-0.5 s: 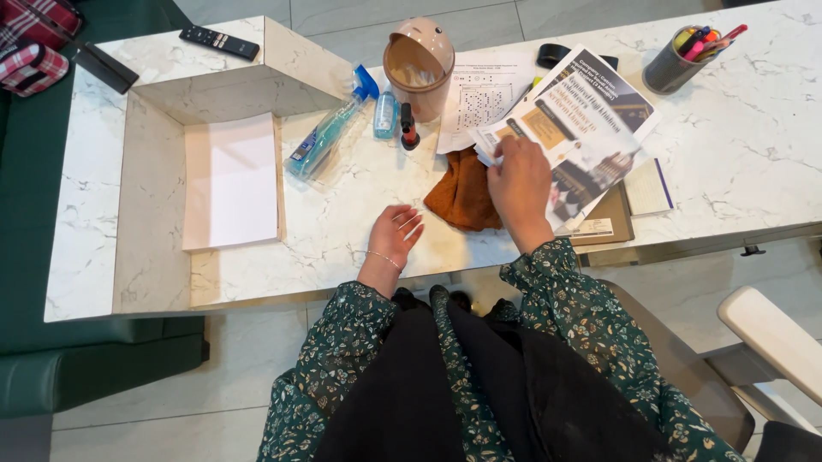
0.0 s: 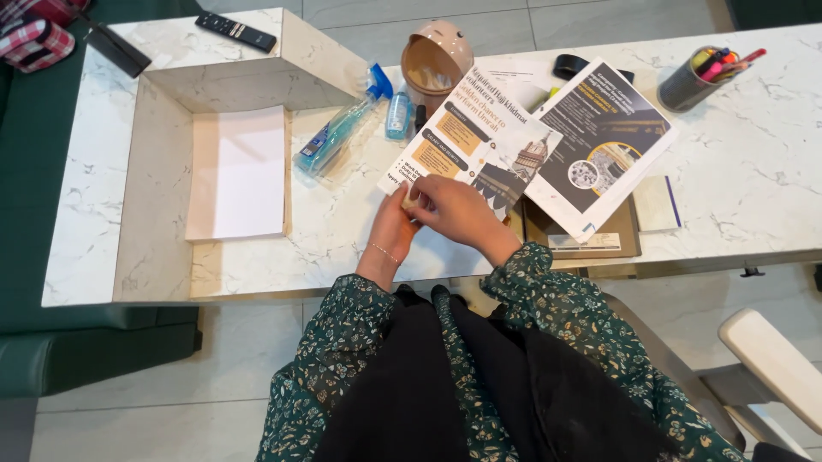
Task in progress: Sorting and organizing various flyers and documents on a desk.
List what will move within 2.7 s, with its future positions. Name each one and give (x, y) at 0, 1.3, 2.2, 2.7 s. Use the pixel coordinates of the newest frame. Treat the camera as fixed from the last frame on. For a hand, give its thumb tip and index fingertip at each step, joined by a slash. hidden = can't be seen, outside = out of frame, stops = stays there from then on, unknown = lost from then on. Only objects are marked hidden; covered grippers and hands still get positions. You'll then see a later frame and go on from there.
Hajj volunteers flyer: (473, 144) (338, 168) (285, 174) (263, 185)
left hand: (402, 183)/(416, 180) (288, 230)/(287, 219) (239, 252)/(259, 252) (238, 251)/(264, 253)
right hand: (418, 206)/(418, 196) (379, 193)/(373, 183) (323, 190)/(314, 181) (302, 179)/(298, 178)

